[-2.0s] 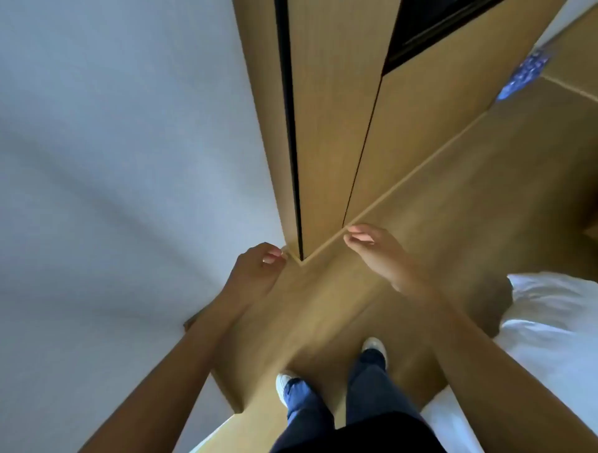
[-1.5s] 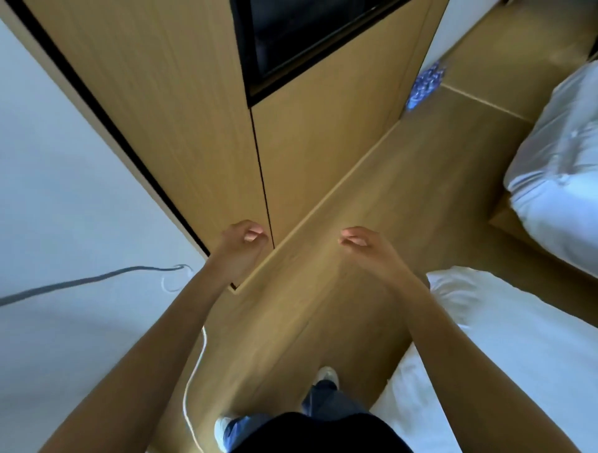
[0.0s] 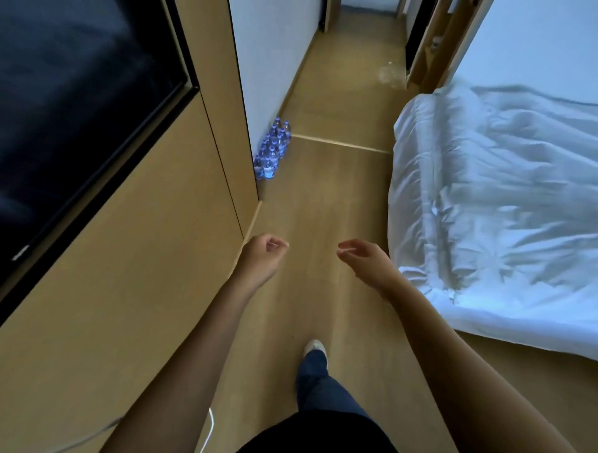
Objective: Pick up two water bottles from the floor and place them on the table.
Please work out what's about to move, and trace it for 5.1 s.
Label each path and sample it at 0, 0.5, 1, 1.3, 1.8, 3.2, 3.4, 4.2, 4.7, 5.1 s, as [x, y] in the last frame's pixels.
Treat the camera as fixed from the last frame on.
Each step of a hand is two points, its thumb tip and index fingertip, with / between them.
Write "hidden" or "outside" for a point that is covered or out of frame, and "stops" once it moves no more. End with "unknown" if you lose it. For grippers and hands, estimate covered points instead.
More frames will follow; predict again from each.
left hand: [285, 242]/[287, 245] [318, 127]/[320, 130] [320, 66]/[321, 67] [325, 49]/[325, 52] [316, 27]/[318, 30] [272, 128]/[274, 128] [271, 143]/[271, 146] [272, 157]/[266, 157] [275, 156]/[270, 159] [276, 159]/[273, 162]
right hand: [337, 249]/[336, 245] [356, 138]/[354, 140] [349, 69]/[348, 73] [350, 54]/[349, 58] [336, 28]/[335, 32] [280, 115]/[278, 116] [277, 131]/[274, 132] [271, 153]/[269, 150] [272, 155]/[270, 154] [274, 154]/[274, 154]

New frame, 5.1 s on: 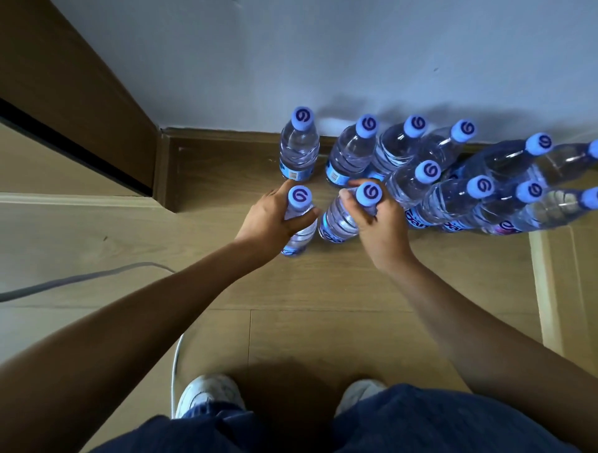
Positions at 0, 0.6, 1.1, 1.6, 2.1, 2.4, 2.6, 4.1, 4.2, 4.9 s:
clear water bottle with blue cap: [298, 224] [194, 36] hidden hidden hidden hidden hidden hidden hidden hidden
clear water bottle with blue cap: [347, 215] outside hidden hidden hidden hidden hidden hidden hidden hidden

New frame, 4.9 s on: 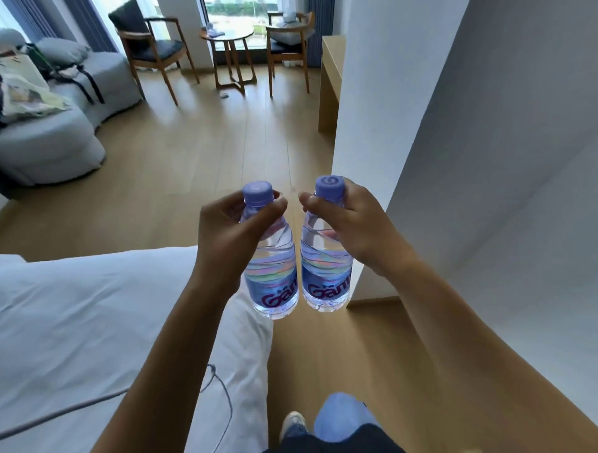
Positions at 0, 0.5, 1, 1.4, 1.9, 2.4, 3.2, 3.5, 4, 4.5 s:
clear water bottle with blue cap: [269, 253] [269, 153] [271, 92] [276, 54] [298, 33] [313, 20] [346, 28] [357, 39] [364, 49] [363, 51]
clear water bottle with blue cap: [327, 247] [303, 125] [298, 67] [300, 33] [313, 13] [324, 0] [356, 8] [367, 21] [372, 33] [372, 36]
left hand: [282, 202]/[280, 194] [275, 82]/[274, 81] [278, 23]/[276, 25] outside outside outside outside [360, 0]/[358, 1] [368, 11]/[366, 13] [367, 14]/[365, 14]
right hand: [301, 189]/[311, 203] [284, 76]/[292, 83] [285, 23]/[290, 33] outside/[293, 5] outside outside outside outside/[368, 5] [373, 12]/[374, 17] [370, 16]/[378, 16]

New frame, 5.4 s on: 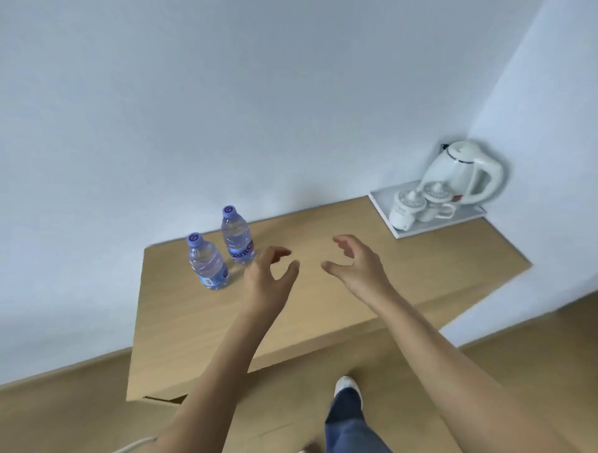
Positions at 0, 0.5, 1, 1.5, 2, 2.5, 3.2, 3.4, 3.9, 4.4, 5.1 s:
left hand: [296, 261]/[292, 252] [573, 330]/[572, 314] outside outside outside outside outside outside outside outside outside
right hand: [321, 260]/[330, 237] [584, 336]/[596, 321] outside outside outside outside outside outside outside outside outside

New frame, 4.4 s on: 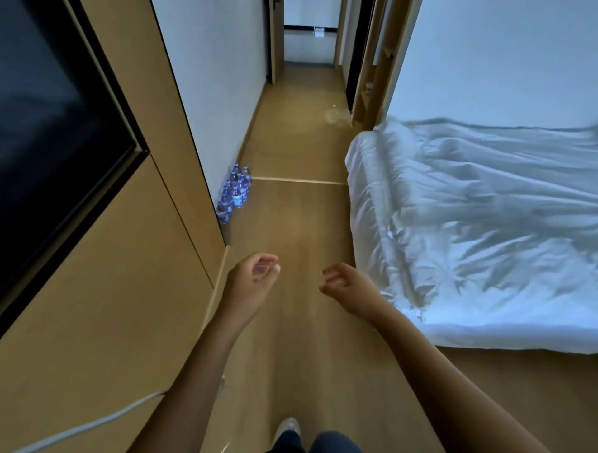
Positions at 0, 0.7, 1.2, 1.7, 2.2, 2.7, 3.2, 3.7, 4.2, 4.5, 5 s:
left hand: [277, 266]/[280, 261] [290, 131]/[290, 130] [277, 101]/[277, 100] [255, 83]/[255, 83] [239, 85]/[239, 83] [223, 113]/[222, 113] [222, 161]/[221, 162] [223, 194]/[221, 195] [224, 199]/[219, 203] [223, 203]/[219, 205] [227, 203]/[225, 205]
right hand: [319, 286]/[321, 276] [314, 146]/[314, 145] [297, 110]/[297, 111] [274, 86]/[273, 87] [249, 83]/[247, 85] [234, 106]/[232, 109] [226, 152]/[222, 154] [226, 186]/[221, 187] [225, 201]/[220, 198] [227, 202]/[224, 199] [229, 203]/[225, 200]

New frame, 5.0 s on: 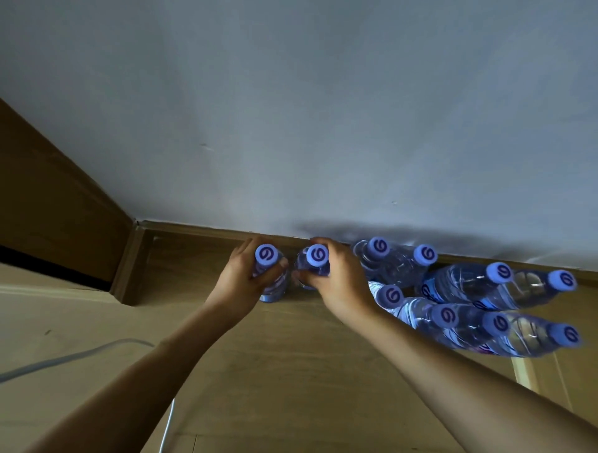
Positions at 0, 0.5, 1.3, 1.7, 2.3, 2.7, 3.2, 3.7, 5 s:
clear water bottle with blue cap: [270, 273] [242, 282] hidden hidden hidden hidden hidden hidden hidden
clear water bottle with blue cap: [311, 266] [326, 256] hidden hidden hidden hidden hidden hidden hidden
left hand: [282, 264]/[275, 255] [251, 239]/[246, 237] unknown
right hand: [294, 272]/[306, 254] [315, 207]/[336, 216] unknown

